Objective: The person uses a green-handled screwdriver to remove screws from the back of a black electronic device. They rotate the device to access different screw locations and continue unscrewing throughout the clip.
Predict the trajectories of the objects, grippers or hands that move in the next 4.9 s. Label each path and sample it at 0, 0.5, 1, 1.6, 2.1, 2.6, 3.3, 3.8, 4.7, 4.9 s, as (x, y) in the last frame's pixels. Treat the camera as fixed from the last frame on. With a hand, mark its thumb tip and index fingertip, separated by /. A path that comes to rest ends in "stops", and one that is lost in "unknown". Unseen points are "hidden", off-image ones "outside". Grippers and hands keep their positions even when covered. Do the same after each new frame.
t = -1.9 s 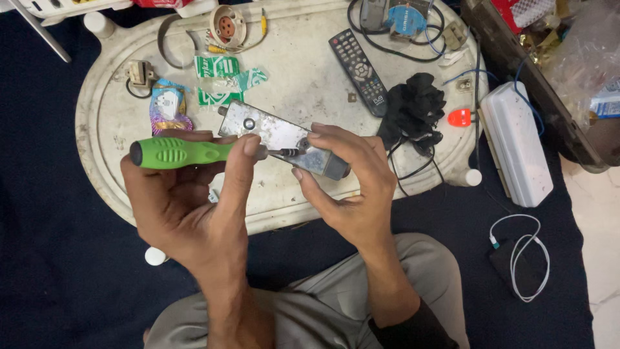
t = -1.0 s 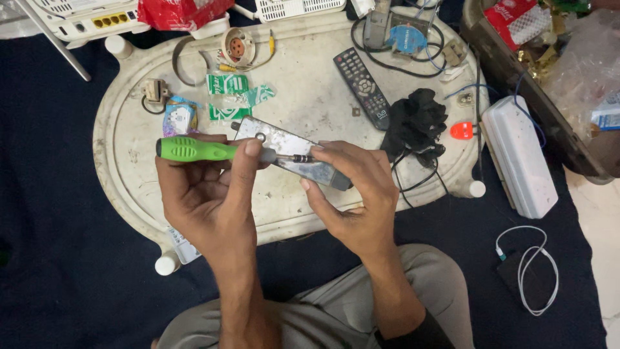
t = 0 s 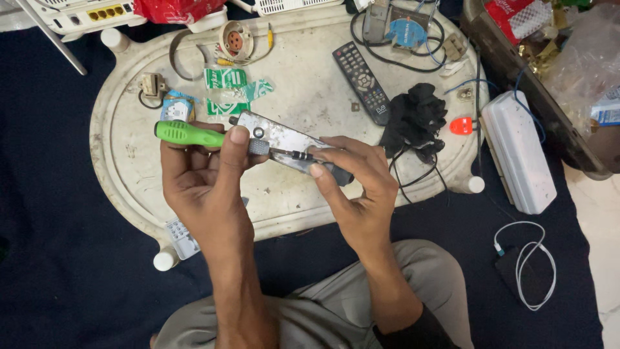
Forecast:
green-handled screwdriver: (223, 142) (213, 143) (228, 157) (241, 167) (240, 167) (229, 155) (230, 159) (235, 163) (248, 158) (244, 158)
left hand: (236, 129)/(212, 124) (229, 138)/(204, 132) (257, 154)/(212, 145) (280, 166)/(231, 130) (275, 164)/(229, 131) (261, 155)/(218, 121) (265, 160)/(219, 127) (277, 154)/(220, 122) (295, 151)/(230, 119) (293, 150)/(227, 119)

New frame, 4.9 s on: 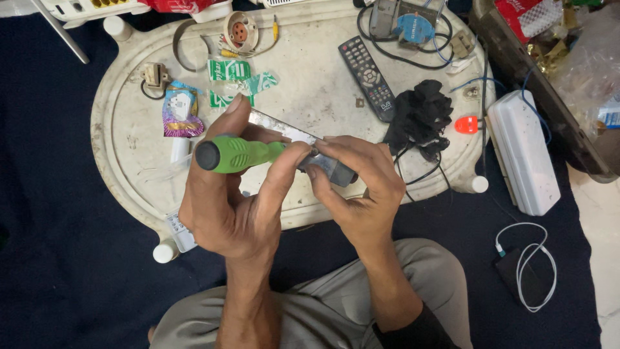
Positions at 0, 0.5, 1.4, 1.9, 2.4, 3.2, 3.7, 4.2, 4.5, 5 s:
green-handled screwdriver: (250, 153) (249, 151) (257, 153) (257, 150) (267, 151) (297, 156) (300, 166) (301, 162) (275, 150) (233, 130)
left hand: (300, 145)/(234, 112) (299, 145)/(231, 112) (304, 145)/(243, 115) (301, 143)/(232, 114) (311, 143)/(253, 116) (332, 149)/(277, 115) (335, 155)/(283, 126) (336, 156)/(289, 124) (317, 148)/(257, 116) (266, 134)/(202, 98)

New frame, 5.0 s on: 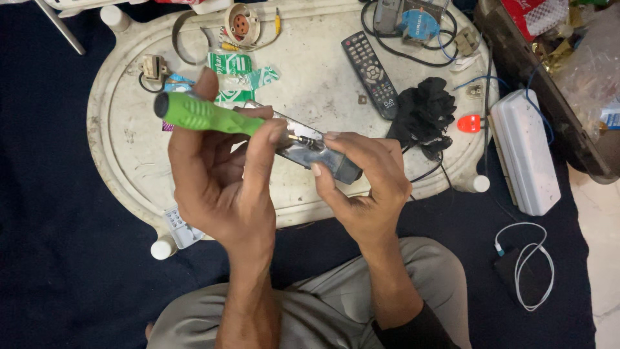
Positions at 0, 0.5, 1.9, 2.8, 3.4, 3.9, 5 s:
green-handled screwdriver: (236, 123) (230, 116) (241, 122) (328, 141) (334, 142) (322, 142) (318, 120)
black and silver electronic device: (299, 142) (298, 142) (301, 141) (292, 132) (291, 130) (293, 128) (298, 142)
left hand: (271, 128)/(204, 89) (265, 122)/(206, 88) (287, 128)/(217, 87) (344, 146)/(301, 114) (344, 146)/(313, 106) (334, 149)/(323, 98) (327, 146)/(296, 94)

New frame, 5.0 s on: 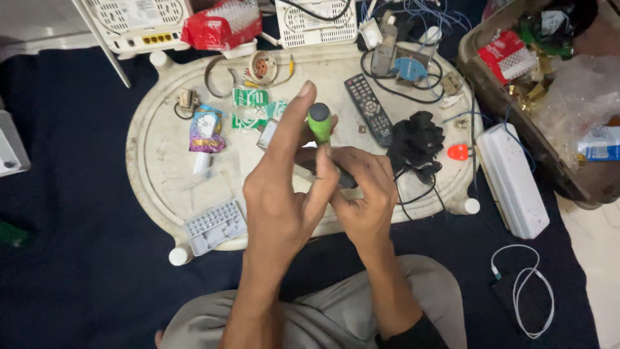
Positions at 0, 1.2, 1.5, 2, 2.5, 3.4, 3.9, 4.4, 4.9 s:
green-handled screwdriver: (321, 128) (340, 135) (334, 138) (329, 142) (331, 142) (328, 144) (330, 138) (335, 136) (336, 137)
left hand: (328, 150)/(304, 107) (343, 152)/(332, 122) (341, 150)/(330, 119) (339, 160)/(331, 112) (340, 149)/(330, 108) (338, 149)/(324, 115) (333, 149)/(315, 120) (331, 150)/(328, 115) (335, 148)/(324, 117)
right hand: (324, 174)/(334, 151) (322, 174)/(342, 151) (323, 174)/(341, 151) (325, 173)/(338, 151) (325, 167)/(341, 145) (329, 166)/(345, 142) (325, 169)/(341, 143) (325, 169)/(338, 144) (322, 169)/(336, 147)

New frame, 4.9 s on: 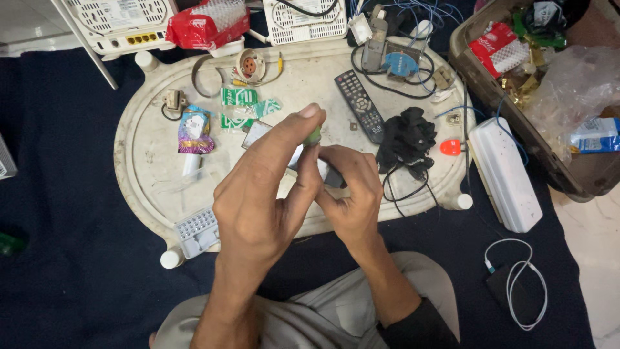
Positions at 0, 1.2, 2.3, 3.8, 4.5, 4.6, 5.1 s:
green-handled screwdriver: (313, 137) (285, 128) hidden (309, 154) (331, 149) (325, 147) (317, 144)
left hand: (314, 149)/(298, 116) (284, 133)/(257, 95) (329, 155)/(323, 118) (327, 154)/(305, 133) (330, 156)/(323, 119) (325, 152)/(317, 113) (319, 145)/(313, 118)

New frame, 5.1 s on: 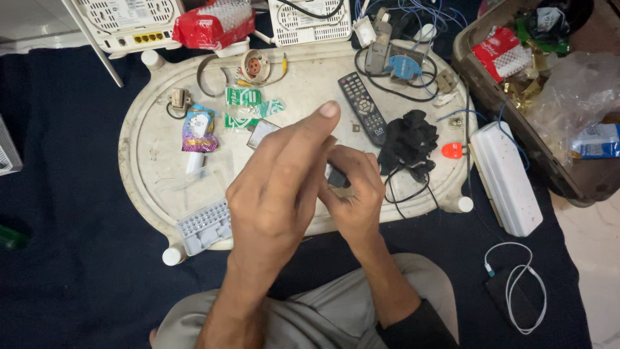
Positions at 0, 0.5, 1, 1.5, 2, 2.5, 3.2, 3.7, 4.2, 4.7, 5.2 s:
green-handled screwdriver: (322, 142) (314, 140) (307, 144) (315, 149) (326, 126) (316, 146) hidden hidden hidden hidden hidden
left hand: (324, 143)/(319, 116) (323, 142)/(312, 111) (325, 140)/(305, 113) (333, 146)/(318, 117) (332, 157)/(332, 130) (329, 150)/(330, 121) (330, 153)/(329, 123) (322, 147)/(315, 122) (330, 153)/(325, 121) (327, 154)/(324, 124) (325, 152)/(323, 117)

